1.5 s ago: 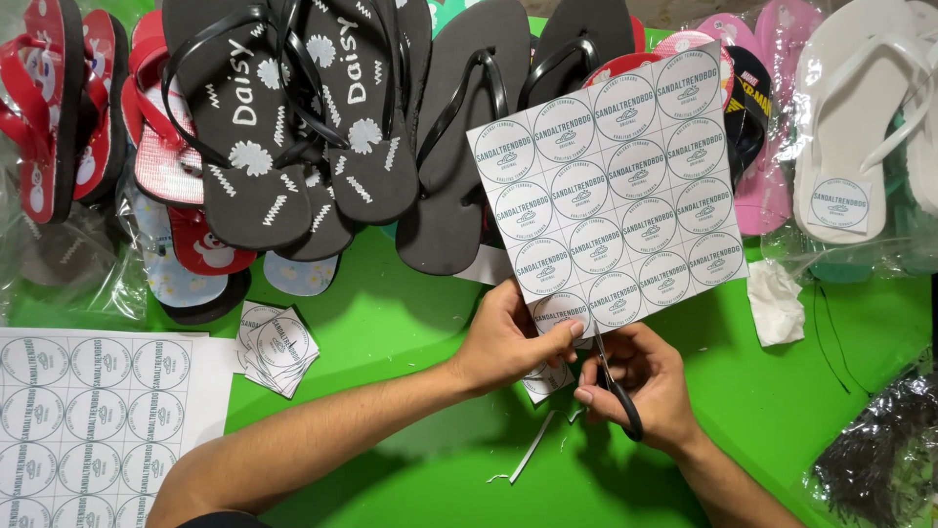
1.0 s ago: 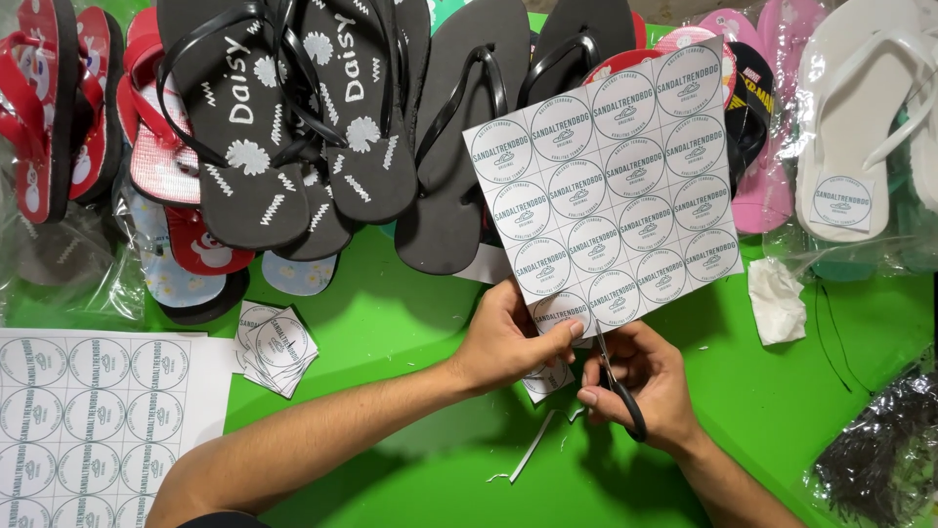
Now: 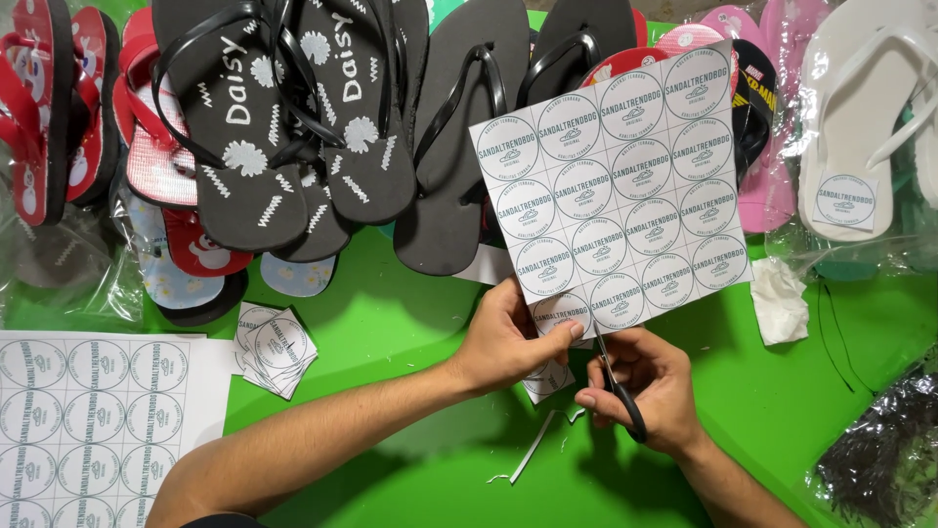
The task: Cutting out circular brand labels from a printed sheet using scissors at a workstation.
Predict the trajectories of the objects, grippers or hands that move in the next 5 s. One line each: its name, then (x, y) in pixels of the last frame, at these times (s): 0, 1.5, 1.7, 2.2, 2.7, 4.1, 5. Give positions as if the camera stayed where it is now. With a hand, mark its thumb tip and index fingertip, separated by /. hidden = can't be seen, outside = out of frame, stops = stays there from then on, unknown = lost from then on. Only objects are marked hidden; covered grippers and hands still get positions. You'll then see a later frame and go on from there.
left hand: (578, 327)/(562, 300) (579, 329)/(568, 306) (578, 329)/(567, 304) (578, 329)/(568, 303) (581, 334)/(575, 314) (578, 323)/(568, 341) (582, 328)/(569, 355)
right hand: (578, 398)/(597, 351) (577, 397)/(599, 356) (576, 397)/(600, 358) (578, 396)/(599, 354) (578, 397)/(593, 353) (575, 396)/(596, 364) (574, 395)/(603, 383)

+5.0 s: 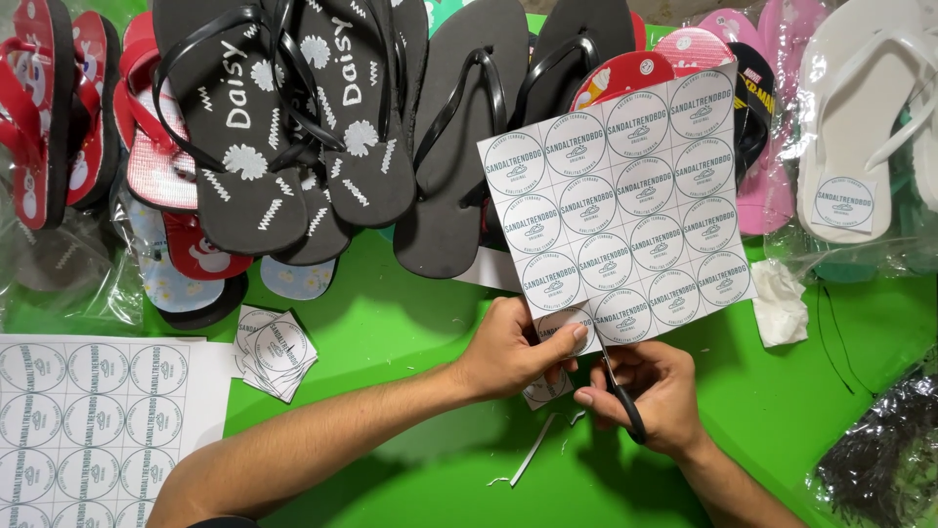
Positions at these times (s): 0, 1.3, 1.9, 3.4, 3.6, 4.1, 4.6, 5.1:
printed sheet of circular labels: (617, 207) (623, 215) (624, 213) (627, 220) stops
left hand: (582, 329)/(569, 356) (585, 337)/(572, 356) (584, 336)/(571, 358) (589, 341)/(575, 359) (578, 336)/(552, 351) (565, 310)/(532, 340) (570, 314)/(534, 343) (570, 314)/(540, 346)
right hand: (574, 396)/(603, 384) (576, 398)/(592, 367) (574, 398)/(593, 370) (575, 395)/(598, 383) (575, 396)/(601, 389) (575, 398)/(596, 378) (579, 394)/(601, 378) (577, 395)/(601, 384)

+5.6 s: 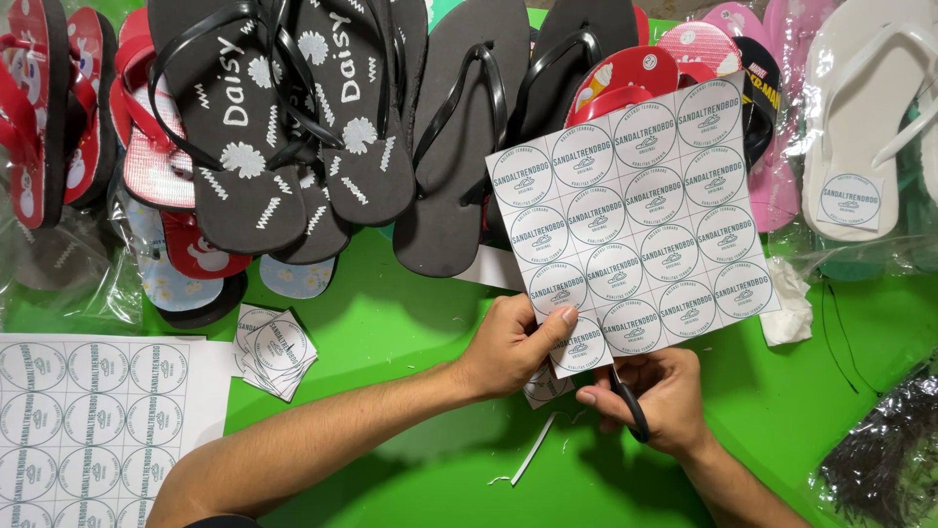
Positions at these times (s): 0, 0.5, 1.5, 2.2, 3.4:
left hand: (572, 313)/(543, 345) (574, 319)/(545, 354) (574, 319)/(547, 356) (576, 321)/(551, 357) (572, 335)/(552, 345)
right hand: (577, 394)/(600, 384) (582, 392)/(605, 391) (579, 391)/(601, 379) (583, 390)/(598, 372) (576, 391)/(608, 405)

